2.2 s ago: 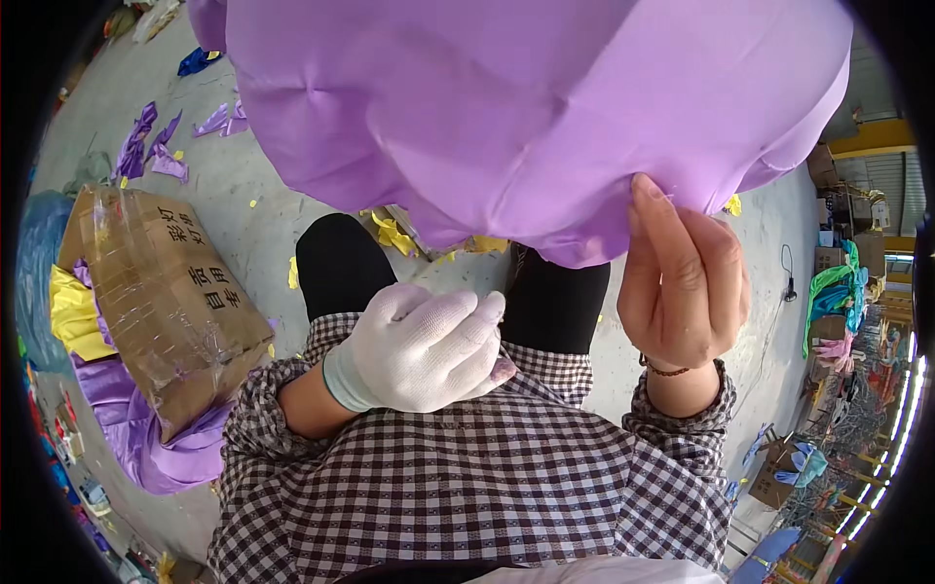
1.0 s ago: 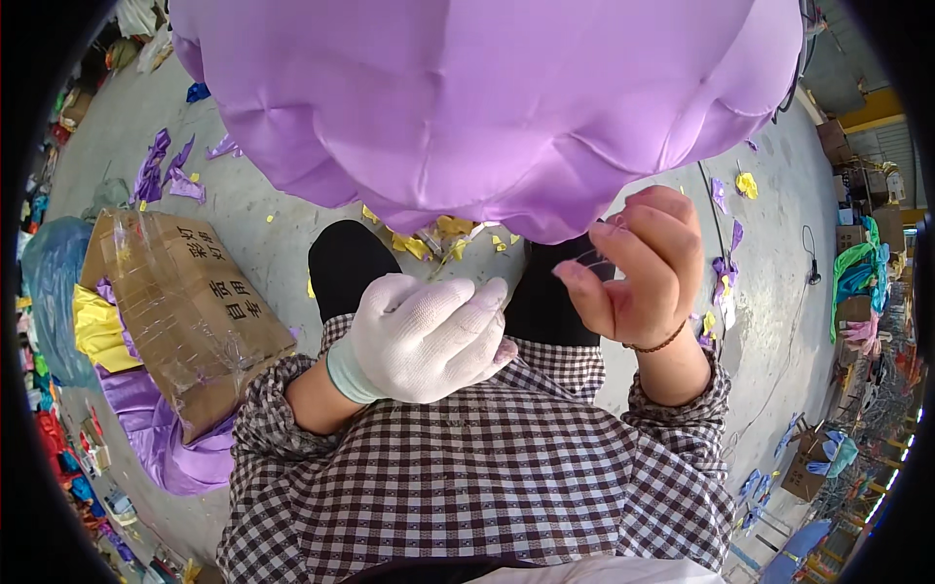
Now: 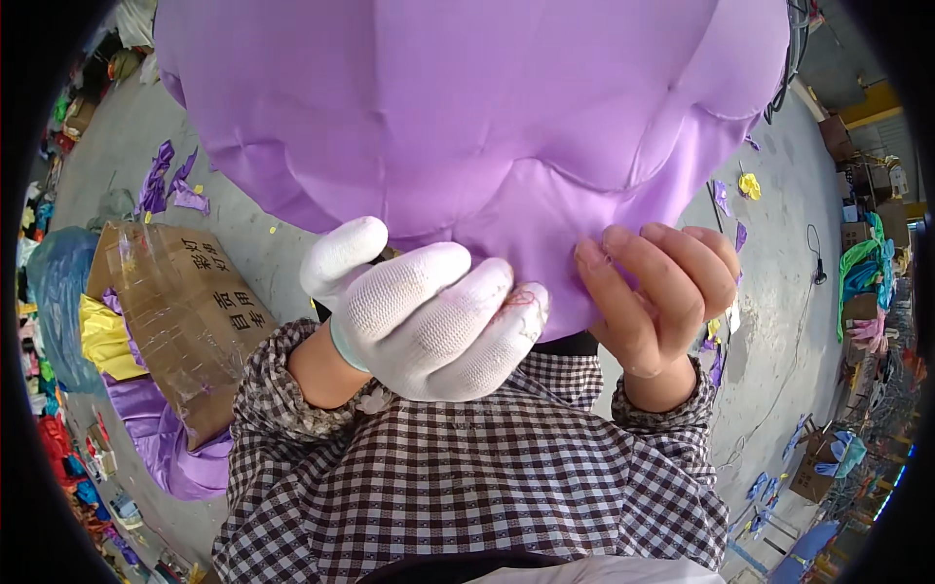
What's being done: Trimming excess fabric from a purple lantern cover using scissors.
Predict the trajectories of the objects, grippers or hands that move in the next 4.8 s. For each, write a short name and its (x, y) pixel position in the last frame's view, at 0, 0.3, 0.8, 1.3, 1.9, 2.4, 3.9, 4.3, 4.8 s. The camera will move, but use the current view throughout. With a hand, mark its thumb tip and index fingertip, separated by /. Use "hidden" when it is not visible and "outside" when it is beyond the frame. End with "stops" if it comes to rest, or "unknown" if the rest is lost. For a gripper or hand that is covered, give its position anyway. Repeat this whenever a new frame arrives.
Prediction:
purple fabric lantern cover: (475, 128) (464, 115) (447, 113) (440, 123) (454, 123) (458, 125) (463, 131) (473, 145) (471, 149)
left hand: (524, 293)/(526, 303) (534, 296)/(530, 298) (532, 283)/(517, 279) (516, 282)/(516, 276) (515, 291)/(520, 280) (511, 280)/(510, 278) (519, 295)/(516, 287) (518, 315)/(524, 322) (533, 356)/(526, 353)
right hand: (571, 262)/(591, 254) (534, 226)/(544, 214) (520, 203)/(530, 168) (519, 222)/(538, 171) (533, 218)/(560, 158) (588, 176)/(590, 155) (566, 239)/(571, 185) (533, 326)/(600, 318) (591, 250)/(611, 245)

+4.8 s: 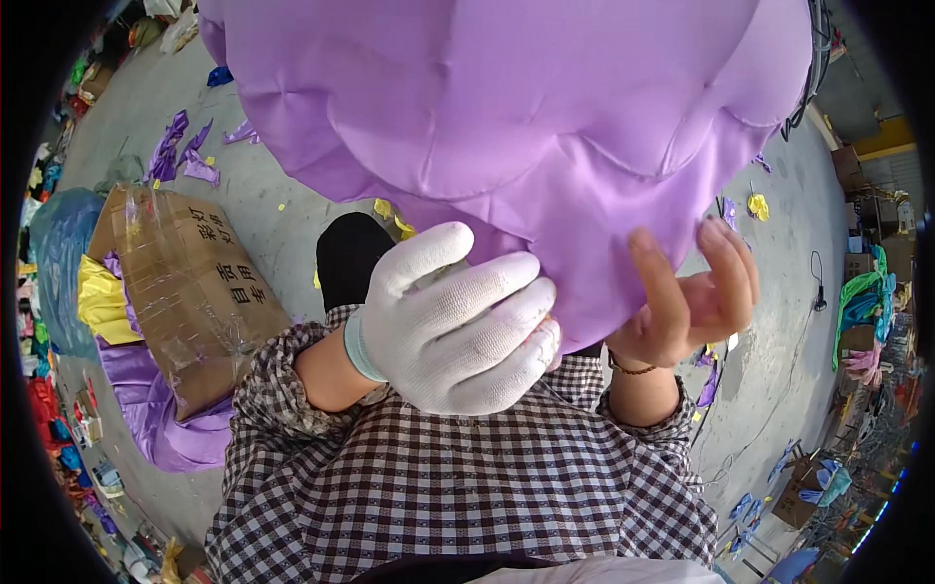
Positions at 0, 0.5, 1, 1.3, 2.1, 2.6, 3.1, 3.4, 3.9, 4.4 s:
purple fabric lantern cover: (511, 124) (548, 87) (589, 59) (594, 33) (567, 38) (529, 97) (521, 122) (524, 128) (516, 143) (495, 107)
left hand: (551, 338)/(548, 331) (632, 237)/(655, 223) (599, 236)/(629, 220) (630, 241)/(648, 240) (658, 265)/(666, 277) (607, 307)/(617, 296) (600, 351)/(618, 355) (527, 291)/(541, 311) (460, 296)/(460, 297) (556, 243)/(557, 236)
right hand: (616, 237)/(638, 232) (645, 293)/(702, 307) (677, 226)/(698, 197) (684, 229)/(696, 220) (777, 205)/(732, 182) (804, 284)/(774, 240) (609, 219)/(643, 235) (602, 270)/(597, 253) (602, 278)/(589, 256) (565, 218)/(575, 219)

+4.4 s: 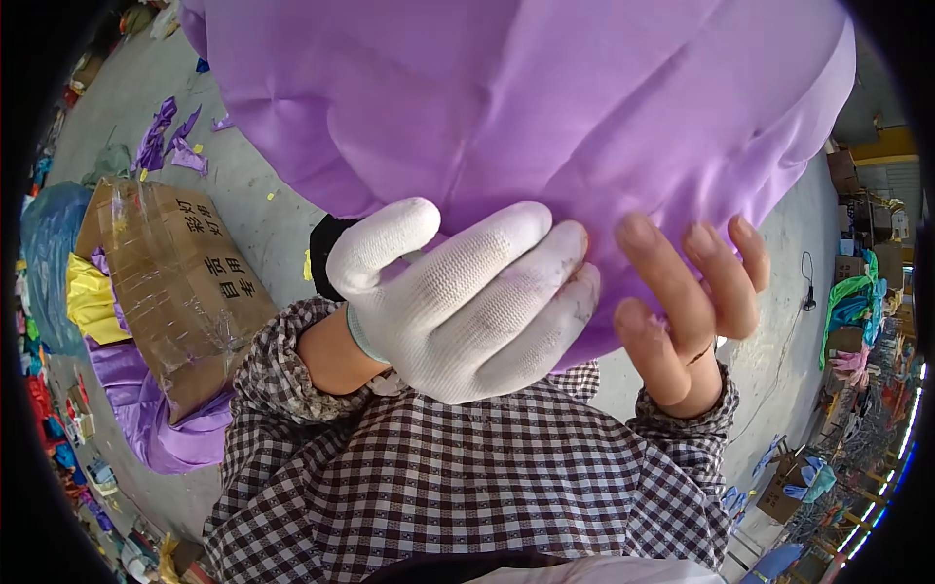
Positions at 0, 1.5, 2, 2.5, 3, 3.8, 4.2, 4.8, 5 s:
purple fabric lantern cover: (526, 124) (527, 146) (527, 128) (523, 131) (525, 126) (531, 122) (523, 127) stops
left hand: (583, 279)/(586, 274) (576, 291)/(581, 287) (575, 272)/(569, 246) (549, 267)/(543, 236) (538, 276)/(545, 248) (576, 267)/(578, 250) (572, 262)/(573, 240) (561, 270)/(567, 243) (558, 288)/(569, 256)
right hand: (589, 247)/(602, 252) (650, 232)/(685, 220) (602, 236)/(621, 244) (591, 224)/(610, 225) (595, 241)/(610, 236) (621, 273)/(639, 272) (609, 255)/(619, 262) (599, 220)/(627, 221) (591, 223)/(623, 223)

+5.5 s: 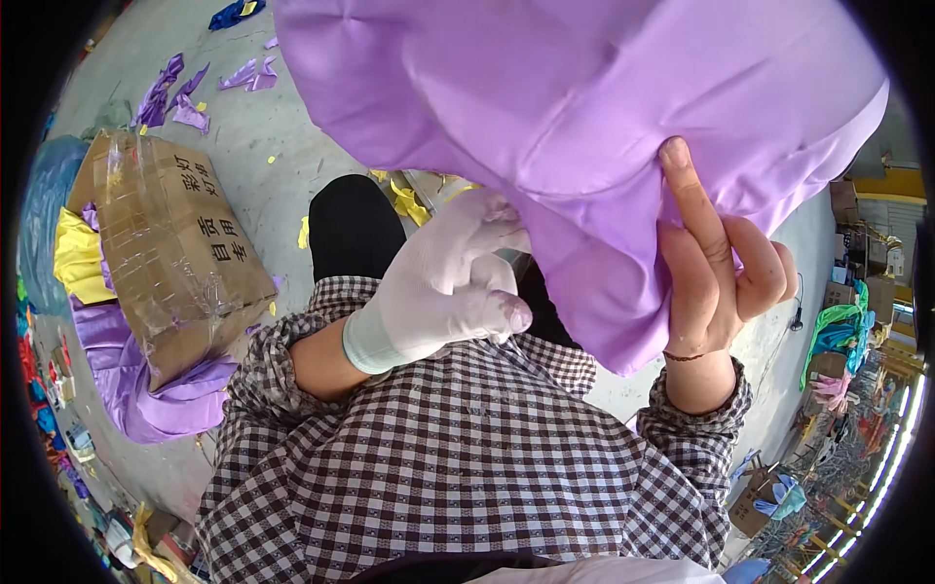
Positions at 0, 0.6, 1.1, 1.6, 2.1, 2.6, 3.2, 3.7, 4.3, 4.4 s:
purple fabric lantern cover: (584, 124) (578, 133) (573, 127) (579, 126) (571, 122) (572, 134) (565, 125) (575, 110) (569, 95) (567, 95)
left hand: (525, 313)/(536, 215) (542, 233)/(563, 249) (550, 260)/(559, 260) (573, 242)/(585, 242) (544, 243)/(549, 263) (594, 248)/(591, 235) (570, 228)/(575, 235) (542, 245)/(544, 236) (536, 281)/(535, 280) (549, 313)/(547, 312)
right hand: (652, 212)/(674, 227) (649, 215)/(672, 229) (647, 223)/(673, 237) (638, 218)/(668, 229) (640, 219)/(669, 233) (649, 221)/(682, 241) (638, 213)/(668, 232) (648, 216)/(674, 239) (652, 213)/(665, 237) (646, 217)/(657, 240)

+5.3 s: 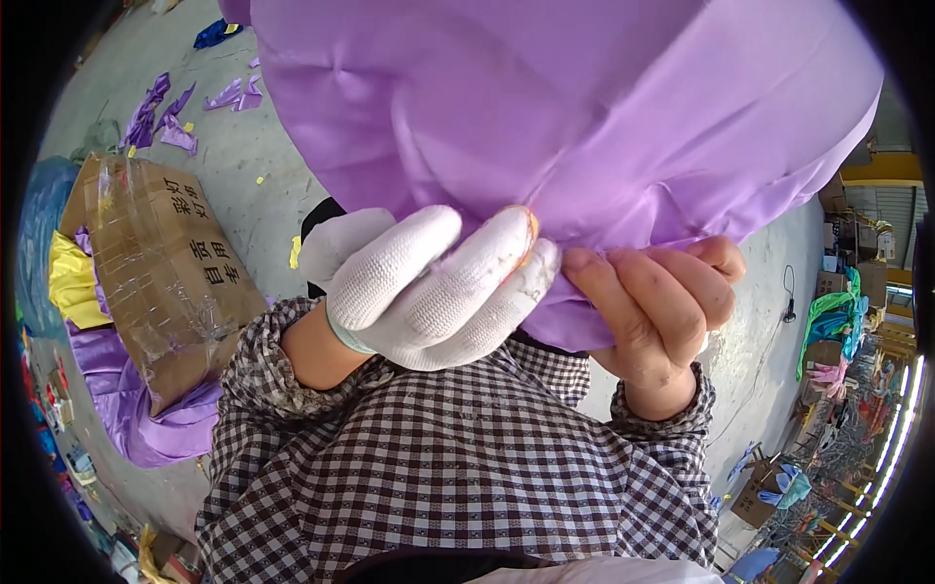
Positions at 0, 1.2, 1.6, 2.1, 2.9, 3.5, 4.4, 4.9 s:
purple fabric lantern cover: (562, 128) (560, 125) (558, 128) (557, 120) (567, 107) (575, 114) (624, 121) (649, 106)
left hand: (530, 278)/(540, 245) (508, 278)/(507, 285) (507, 277)/(511, 280) (496, 260)/(484, 271) (484, 253)/(488, 270) (471, 277)/(489, 275) (663, 314)/(722, 333) (674, 330)/(693, 337)
right hand: (574, 271)/(559, 260) (555, 290)/(558, 287) (545, 287)/(557, 283) (545, 317)/(566, 287) (573, 312)/(640, 269) (522, 352)/(592, 310) (677, 337)/(675, 333) (772, 300)/(738, 233)

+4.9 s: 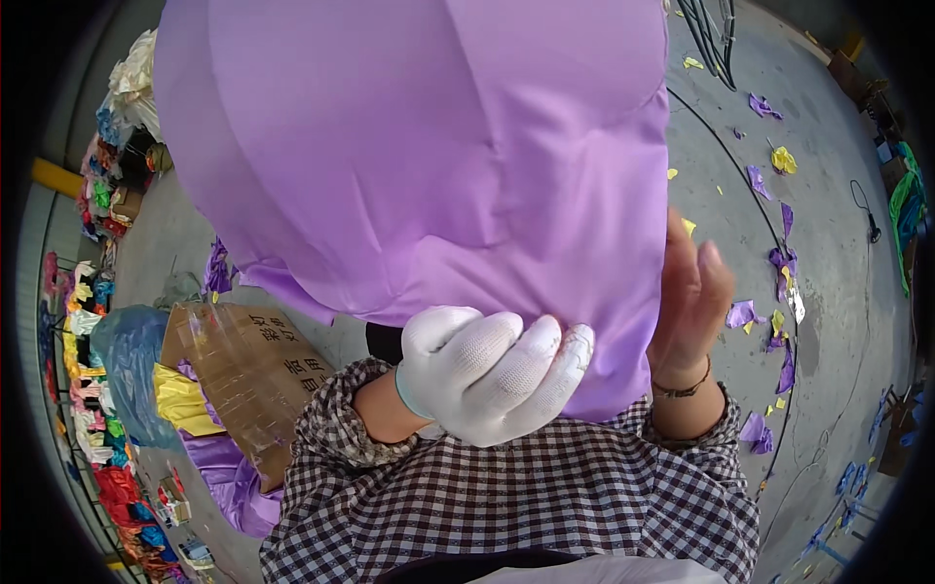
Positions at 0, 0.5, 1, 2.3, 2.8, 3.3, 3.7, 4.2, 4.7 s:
purple fabric lantern cover: (424, 175) (418, 173) (423, 176) (429, 201) (409, 207) (412, 206) (408, 215) (428, 209) (427, 188)
left hand: (565, 337)/(581, 338) (551, 339)/(564, 330) (554, 322)/(550, 317) (550, 286)/(565, 275) (546, 303)/(546, 275) (545, 311)/(545, 283) (551, 321)/(555, 292) (553, 306)/(564, 292) (545, 301)/(568, 301)
right hand: (712, 250)/(645, 199) (550, 239)/(548, 224) (570, 214)/(572, 204) (717, 206)/(705, 187) (504, 303)/(555, 230) (529, 231)/(543, 232) (519, 154)/(536, 160) (588, 235)/(605, 264) (684, 163)/(650, 136)

